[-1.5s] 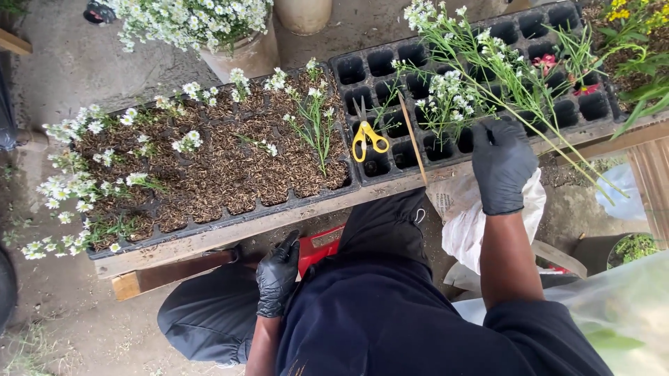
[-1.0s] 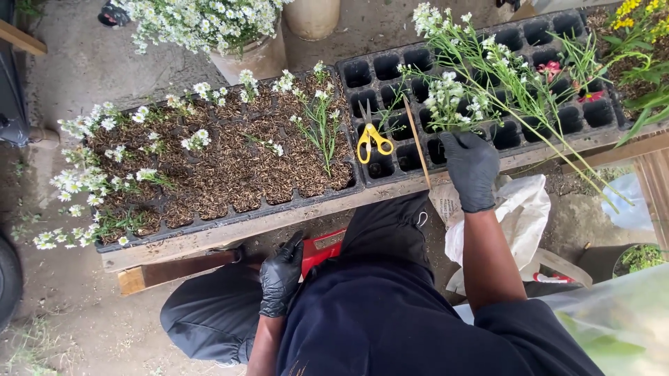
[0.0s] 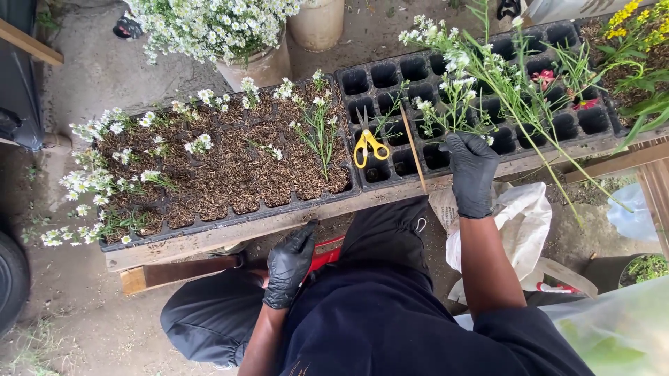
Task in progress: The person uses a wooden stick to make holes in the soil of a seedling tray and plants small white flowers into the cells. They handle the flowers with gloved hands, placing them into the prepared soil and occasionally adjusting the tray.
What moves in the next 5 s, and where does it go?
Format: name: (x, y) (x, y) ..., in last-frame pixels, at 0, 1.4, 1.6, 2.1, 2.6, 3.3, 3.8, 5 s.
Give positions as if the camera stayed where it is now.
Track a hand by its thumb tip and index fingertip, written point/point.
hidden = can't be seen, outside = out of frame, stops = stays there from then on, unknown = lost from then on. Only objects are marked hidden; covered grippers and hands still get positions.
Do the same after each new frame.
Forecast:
wooden stick: (413, 147) (413, 147) (413, 147) (413, 147) (413, 147) (413, 147) (407, 139) (438, 135)
sprig with a dense cluster of white flowers: (456, 99) (297, 159) (276, 174) (201, 233) (132, 262) (125, 265) stops
left hand: (313, 235)/(315, 223) (308, 190)/(303, 185) (300, 200)/(296, 200) (226, 226)/(216, 220) (159, 239)/(145, 241) (172, 237)/(169, 249) (163, 248)/(158, 251) (156, 253)/(154, 258)
right hand: (448, 133)/(447, 134) (315, 202)/(319, 215) (297, 212)/(304, 226) (302, 219)/(303, 209) (317, 220)/(315, 213) (367, 181)/(365, 176) (383, 159)/(383, 156) (442, 166)/(445, 165)

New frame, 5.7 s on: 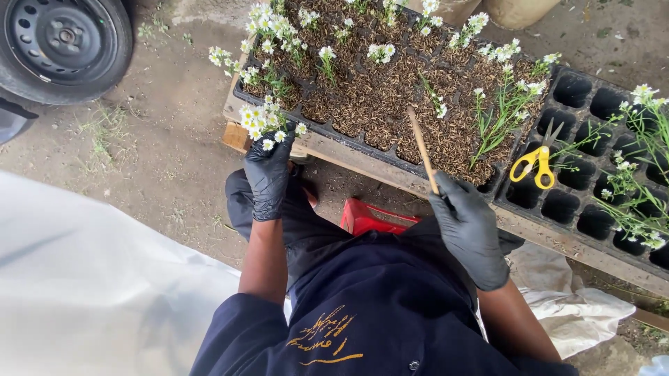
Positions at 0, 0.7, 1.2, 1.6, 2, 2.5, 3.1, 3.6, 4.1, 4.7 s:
wooden stick: (423, 153) (363, 131) (385, 131) (373, 134) (343, 134) (342, 119) (331, 128) (341, 125) (354, 122) (363, 127)
sprig with a dense cluster of white flowers: (267, 122) (253, 124) (256, 126) (260, 128) (263, 126) (259, 125) (256, 117) (278, 90) (299, 88) (284, 84)
left hand: (295, 130)/(287, 125) (284, 136)/(276, 132) (283, 134)/(275, 130) (288, 132)/(280, 128) (290, 132)/(282, 128) (286, 128)/(278, 124) (286, 119)/(276, 114) (303, 98)/(293, 92) (311, 104)/(303, 96) (301, 95)/(293, 92)
right hand: (433, 194)/(438, 170) (378, 161)/(372, 140) (400, 168)/(398, 145) (376, 172)/(379, 147) (345, 170)/(349, 142) (355, 160)/(354, 135) (352, 161)/(344, 141) (370, 155)/(358, 138) (385, 149)/(372, 131) (382, 139)/(373, 128)

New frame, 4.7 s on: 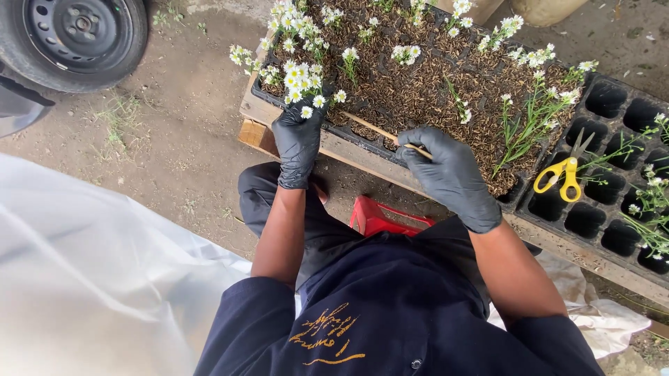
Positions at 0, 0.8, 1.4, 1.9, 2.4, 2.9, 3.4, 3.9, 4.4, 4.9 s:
wooden stick: (387, 135) (377, 117) (367, 120) (373, 120) (370, 122) (381, 128) (390, 123) (387, 114) (385, 124) (379, 142)
sprig with a dense cluster of white flowers: (305, 86) (294, 89) (309, 88) (327, 91) (332, 95) (323, 94) (329, 101) (325, 99) (331, 104) (334, 104)
left hand: (322, 97)/(314, 94) (319, 94)/(309, 90) (329, 101)/(322, 97) (329, 112)/(324, 105) (325, 117)/(330, 105) (331, 109)/(324, 100) (324, 120)/(322, 111) (328, 117)/(320, 115) (328, 121)/(325, 117) (332, 118)/(327, 118)
right hand: (406, 148)/(398, 137) (388, 119)/(386, 113) (374, 124)/(371, 125) (376, 127)/(379, 121) (375, 130)/(377, 126) (396, 135)/(395, 130) (417, 138)/(417, 131) (423, 137)/(419, 127) (421, 150)/(418, 140) (413, 160)/(409, 150)

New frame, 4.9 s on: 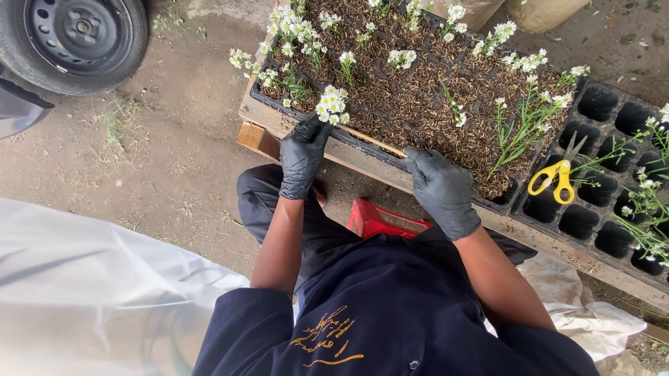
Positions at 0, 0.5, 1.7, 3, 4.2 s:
wooden stick: (376, 143) (379, 140) (384, 147) (412, 153) (559, 217)
left hand: (331, 119)/(326, 120) (326, 121)/(322, 125) (325, 126)/(318, 116) (360, 161)/(364, 151) (412, 194)/(424, 186)
right hand: (409, 161)/(406, 152) (415, 163)/(414, 152) (417, 178)/(416, 168) (443, 186)/(443, 175) (562, 254)/(555, 244)

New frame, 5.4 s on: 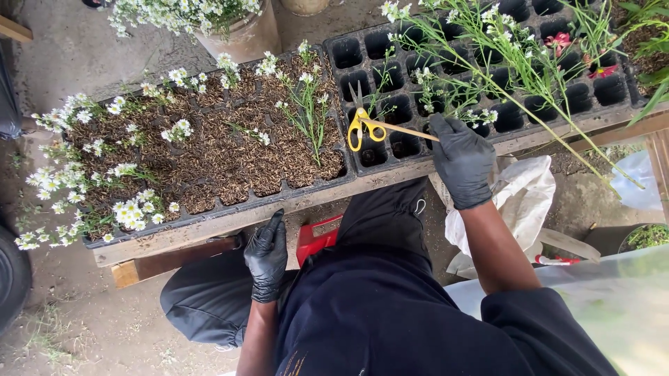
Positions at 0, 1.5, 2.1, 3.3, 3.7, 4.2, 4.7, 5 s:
wooden stick: (402, 129) (351, 157) (320, 172) (270, 190) (252, 202) (273, 194) (340, 163) (343, 160)
small green sprig with buds: (460, 102) (283, 215) (189, 233) (178, 199) (179, 197) (173, 186) (228, 124) (278, 116)
left hand: (282, 223)/(281, 213) (306, 198)/(294, 195) (196, 223)/(200, 229) (186, 205)/(187, 210) (188, 204)/(190, 212) (183, 188)/(186, 204) (248, 149)/(244, 155) (284, 144)/(282, 143)
right hand: (438, 131)/(432, 116) (336, 197)/(320, 188) (313, 210)/(306, 204) (305, 208)/(290, 193) (287, 215)/(268, 201) (310, 209)/(292, 195) (366, 187)/(358, 174) (368, 185)/(362, 172)

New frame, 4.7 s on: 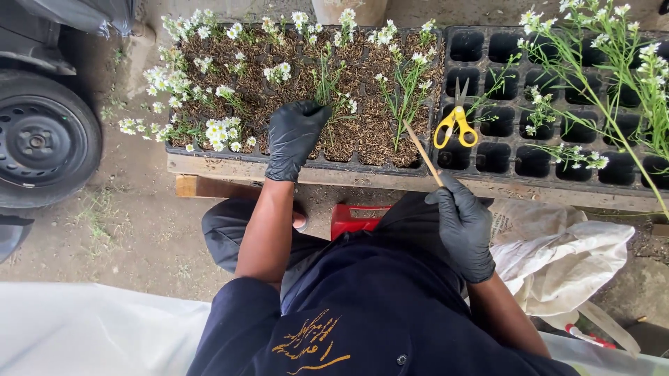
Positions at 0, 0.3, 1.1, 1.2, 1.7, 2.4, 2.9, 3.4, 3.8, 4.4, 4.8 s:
wooden stick: (423, 155) (428, 153) (425, 151) (422, 152) (378, 150) (352, 141) (458, 130) (482, 130) (500, 126) (497, 117) (491, 117)
small green sprig with buds: (326, 81) (376, 89) (382, 103) (382, 103) (382, 103) (382, 103) (382, 103) (380, 92) (390, 98) (383, 100) (378, 99)
short thin sprig with a few white flowers: (346, 101) (346, 101) (346, 101) (342, 89) (275, 78) (285, 108) (290, 106) stops
left hand: (336, 111)/(330, 116) (372, 118)/(369, 117) (330, 90)/(326, 88) (323, 90)/(324, 90) (286, 99)/(283, 92) (290, 123)/(286, 122) (403, 136)/(390, 135) (400, 126)/(392, 128) (392, 130)/(385, 131) (374, 131)/(372, 120) (375, 147)/(369, 140)
right hand: (441, 188)/(438, 172) (443, 186)/(442, 171) (442, 183)/(441, 168) (439, 182)/(438, 167) (403, 179)/(398, 163) (378, 165)/(370, 146) (467, 169)/(470, 151) (487, 169)/(492, 155) (500, 166)/(506, 151) (505, 152)/(509, 137) (498, 150)/(505, 134)

